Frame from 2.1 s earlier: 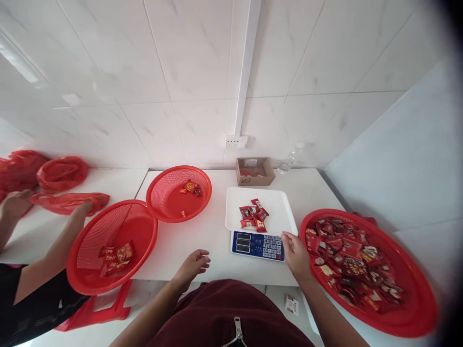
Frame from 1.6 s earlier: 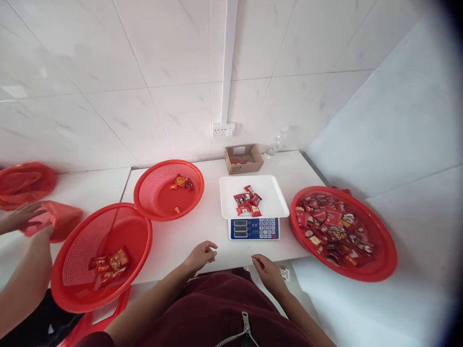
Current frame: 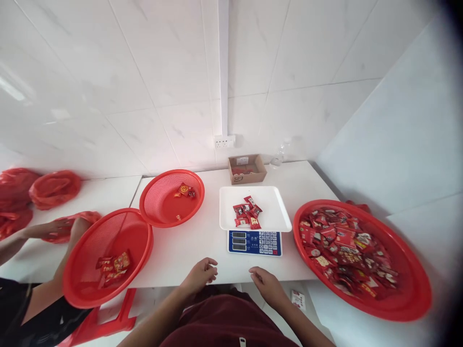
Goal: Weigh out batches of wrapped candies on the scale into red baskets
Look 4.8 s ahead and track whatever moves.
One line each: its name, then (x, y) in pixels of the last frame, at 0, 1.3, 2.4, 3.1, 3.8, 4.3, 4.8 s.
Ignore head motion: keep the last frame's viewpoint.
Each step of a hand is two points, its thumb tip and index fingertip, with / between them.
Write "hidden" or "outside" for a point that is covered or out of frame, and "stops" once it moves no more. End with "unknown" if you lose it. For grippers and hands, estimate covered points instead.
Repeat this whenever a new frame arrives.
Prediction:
left hand: (218, 271)/(217, 267) (226, 275)/(225, 270) (205, 269)/(206, 264) (203, 274)/(204, 269) (200, 277)/(201, 272) (201, 275)/(202, 270) (201, 274)/(202, 269)
right hand: (253, 274)/(248, 273) (258, 272)/(251, 268) (252, 205)/(250, 197) (253, 207)/(250, 201) (238, 221)/(236, 212) (240, 221)/(237, 213) (260, 226)/(257, 219)

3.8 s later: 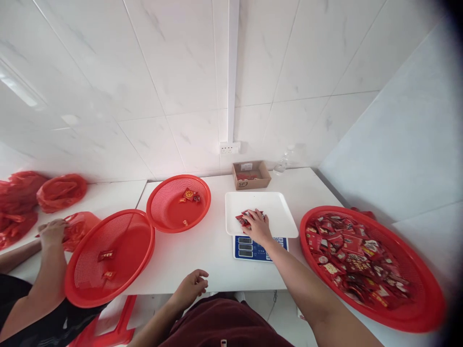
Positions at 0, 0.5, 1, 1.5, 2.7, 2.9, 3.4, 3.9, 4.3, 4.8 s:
few red wrapped candies: hidden hidden hidden hidden hidden hidden (359, 249) (342, 247) (294, 267) (279, 266)
left hand: (207, 283)/(208, 278) (208, 281)/(209, 276) (208, 280)/(209, 275) (204, 280)/(205, 275) (214, 269)/(213, 265) (228, 269)/(226, 265) (255, 274)/(249, 269) (295, 282)/(282, 264) (305, 270)/(296, 275) (291, 268)/(280, 271)
right hand: (244, 227)/(242, 218) (246, 227)/(243, 218) (266, 232)/(263, 225) (249, 223)/(258, 213) (320, 257)/(318, 250) (328, 265)/(320, 253) (356, 250)/(348, 243) (343, 252)/(335, 248) (336, 261)/(327, 256) (337, 274)/(330, 264)

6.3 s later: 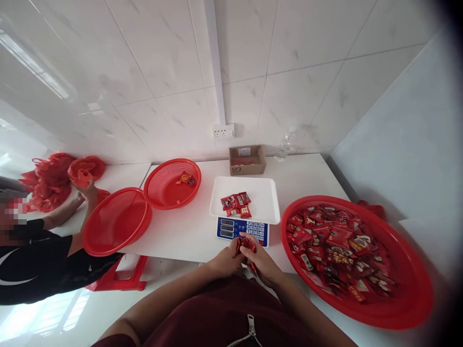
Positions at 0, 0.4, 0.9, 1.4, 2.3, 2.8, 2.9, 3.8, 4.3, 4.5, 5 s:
red plastic basket: (116, 222) (116, 222) (116, 222) (116, 222) (113, 227) (134, 186) (143, 181) (166, 181) (184, 191) stops
red plastic basket: (172, 184) (172, 184) (172, 184) (172, 184) (174, 190) (168, 230) (156, 237) (118, 233) (118, 233) (112, 231) (120, 221)
few red wrapped candies: (245, 244) (225, 247) (237, 211) (254, 211) (274, 240) (275, 250) (274, 252) (267, 250) (267, 248) (263, 244) (263, 244)
left hand: (248, 254)/(247, 244) (222, 266)/(228, 240) (182, 237)/(187, 232) (175, 229)/(180, 225) (156, 202)/(144, 194) (149, 204)/(154, 193) (148, 203)/(155, 195) (176, 203)/(185, 194) (158, 226)/(163, 209) (149, 223)/(149, 209) (185, 209)/(186, 196)
right hand: (239, 247)/(239, 235) (219, 243)/(222, 236) (235, 215)/(233, 212) (252, 213)/(254, 210) (264, 236)/(268, 230) (264, 245)/(270, 239) (263, 247)/(268, 243) (258, 245)/(264, 239) (257, 244)/(262, 237) (255, 241)/(260, 234) (255, 241)/(259, 233)

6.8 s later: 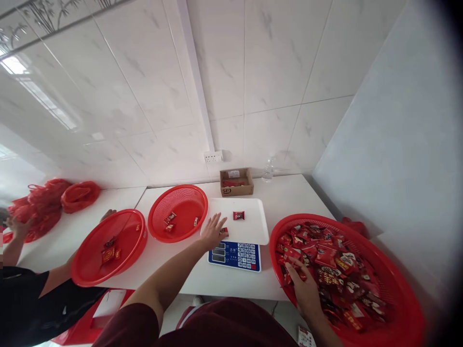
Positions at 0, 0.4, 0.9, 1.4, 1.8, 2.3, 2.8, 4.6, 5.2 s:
few red wrapped candies: (297, 271) (299, 273) (300, 273) (303, 271) (264, 249) (239, 237) (231, 230) (223, 227) (223, 227)
left hand: (225, 230)/(225, 216) (250, 229)/(247, 213) (242, 222)/(237, 225) (192, 214)/(190, 211) (190, 231)/(193, 227) (177, 246)/(181, 237) (175, 251)/(180, 244) (186, 261)/(191, 253) (197, 269)/(203, 260)
right hand: (288, 263)/(288, 260) (289, 262)/(289, 260) (290, 263)/(290, 261) (288, 262)/(292, 261) (255, 236)/(259, 236) (230, 220)/(235, 225) (220, 223)/(227, 224) unknown

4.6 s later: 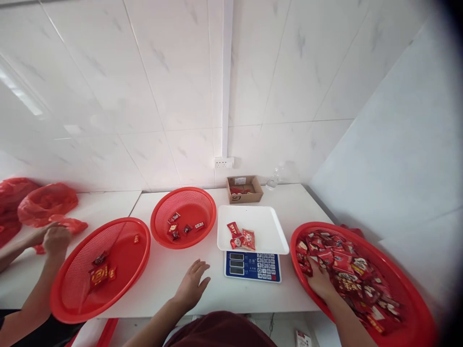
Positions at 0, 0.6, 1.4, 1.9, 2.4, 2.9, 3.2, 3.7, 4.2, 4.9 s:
handful of red candy packets: hidden hidden (329, 270) (271, 275) (218, 270) (201, 270) (220, 274) (208, 281) (225, 280) (239, 283)
left hand: (206, 278)/(210, 268) (223, 286)/(227, 275) (274, 306)/(270, 287) (282, 275)/(267, 261) (224, 261)/(225, 264) (207, 262)/(208, 264) (229, 281)/(224, 280) (218, 265)/(216, 266) (228, 271)/(224, 274) (245, 292)/(238, 279)

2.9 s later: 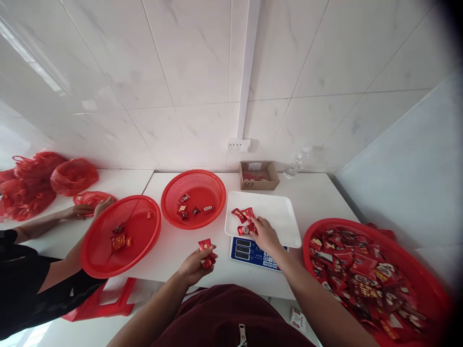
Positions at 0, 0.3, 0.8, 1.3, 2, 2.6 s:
handful of red candy packets: (206, 253) (225, 259) (212, 263) (230, 265) (243, 270) hidden
left hand: (213, 246)/(214, 247) (234, 267)/(229, 265) (224, 250)/(222, 250) (233, 258)/(229, 259) (249, 280)/(242, 266) (236, 267)/(234, 259)
right hand: (251, 231)/(248, 217) (232, 249)/(229, 243) (258, 222)/(258, 219) (251, 261)/(248, 256) (245, 271)/(249, 275) (348, 270)/(348, 262)

